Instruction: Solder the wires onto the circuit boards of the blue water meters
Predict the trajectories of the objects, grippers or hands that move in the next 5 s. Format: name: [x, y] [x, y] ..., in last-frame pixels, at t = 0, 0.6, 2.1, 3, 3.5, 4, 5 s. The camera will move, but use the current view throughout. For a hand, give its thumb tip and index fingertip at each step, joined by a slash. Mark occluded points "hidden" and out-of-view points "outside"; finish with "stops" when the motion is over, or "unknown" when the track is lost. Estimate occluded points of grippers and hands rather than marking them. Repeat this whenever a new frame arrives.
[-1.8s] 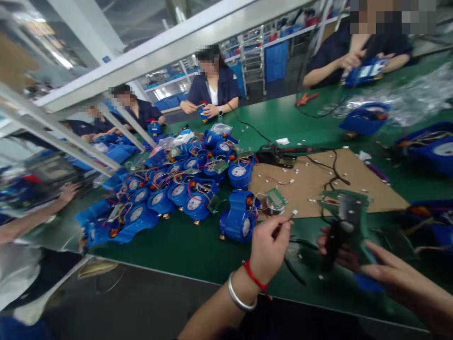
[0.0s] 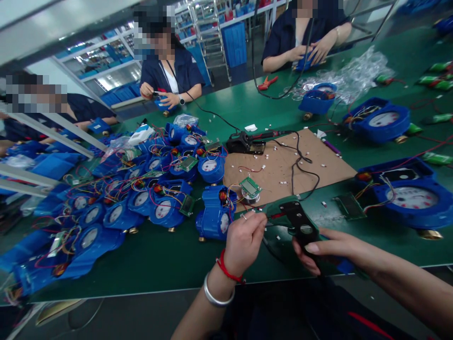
green and black wire stripper: [302, 227] [307, 214] [295, 223] stops
black and red soldering iron: [262, 136] [262, 136] [281, 131] [307, 172] [300, 169] [298, 175] [287, 184]
left hand: [265, 222]/[270, 222] [259, 216]/[263, 216] [256, 210]/[249, 206] [251, 199]/[253, 197] [249, 200]/[252, 197] stops
right hand: [307, 249]/[298, 254] [307, 235]/[302, 226] [274, 132]/[273, 130] [284, 176]/[286, 169] [284, 175]/[284, 164] [286, 176]/[285, 171] [284, 194]/[285, 192]

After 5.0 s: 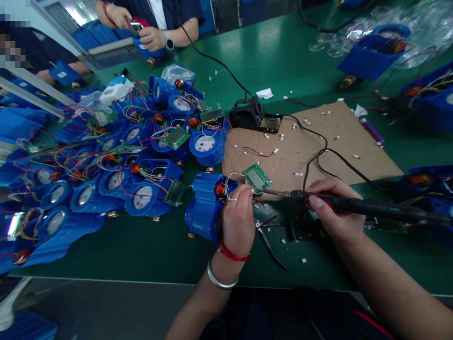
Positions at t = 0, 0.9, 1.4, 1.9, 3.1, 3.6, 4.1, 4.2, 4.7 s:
black and red soldering iron: [340, 203] [337, 204] [340, 204] [348, 199] [355, 196] [352, 196] [348, 196] [348, 196] [343, 201]
right hand: [307, 199]/[309, 196] [302, 200]/[304, 196] [304, 200]/[307, 195] [320, 191]/[321, 188] [322, 187]/[322, 184] [318, 190]/[318, 185] [315, 191]/[316, 187] [314, 191]/[314, 189] [306, 195]/[308, 193]

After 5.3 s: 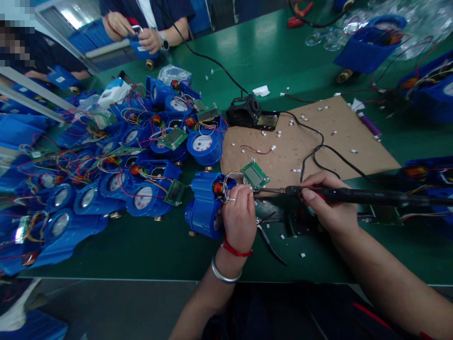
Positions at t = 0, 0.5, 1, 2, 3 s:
black and red soldering iron: [335, 195] [336, 194] [335, 194] [336, 194] [345, 192]
right hand: [300, 191]/[302, 189] [300, 191]/[303, 190] [300, 190]/[303, 190] [301, 191]/[302, 189] [317, 186]/[314, 184]

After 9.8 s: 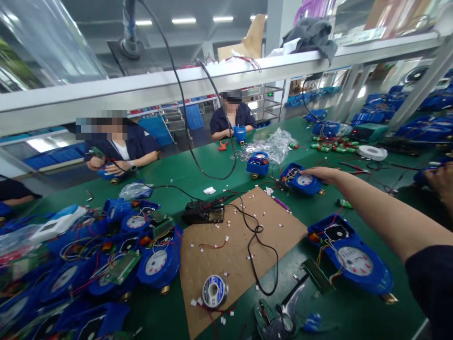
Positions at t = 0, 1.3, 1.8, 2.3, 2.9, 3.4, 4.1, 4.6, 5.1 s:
blue water meter: [301, 180] outside outside outside outside outside outside outside outside
green circuit board with wires: hidden outside outside outside [189, 337] [205, 315] [208, 292] [205, 293] [203, 300]
right hand: [303, 170]/[304, 173] outside outside outside/[179, 320] [199, 331]/[191, 307] [215, 314]/[204, 291] [221, 286]/[211, 267] [210, 287]/[206, 274] [211, 294]/[199, 281]

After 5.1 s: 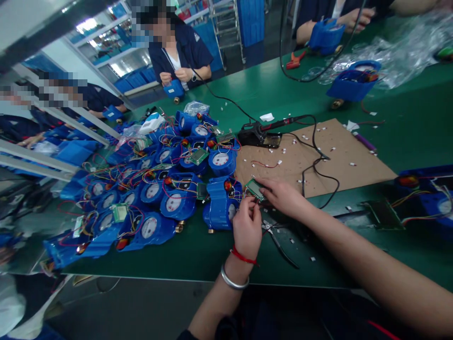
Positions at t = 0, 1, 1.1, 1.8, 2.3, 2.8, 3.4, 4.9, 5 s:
black and red soldering iron: [275, 125] [275, 125] [275, 125] [340, 172] [328, 212] [326, 212] [327, 212] [328, 210] [330, 209]
right hand: [263, 189]/[254, 179] [269, 161]/[265, 157] [271, 145]/[270, 145] [310, 166]/[317, 161] [299, 209]/[299, 204] [296, 210]/[296, 205] [297, 210]/[296, 205] [298, 207]/[298, 204] [299, 206]/[300, 202]

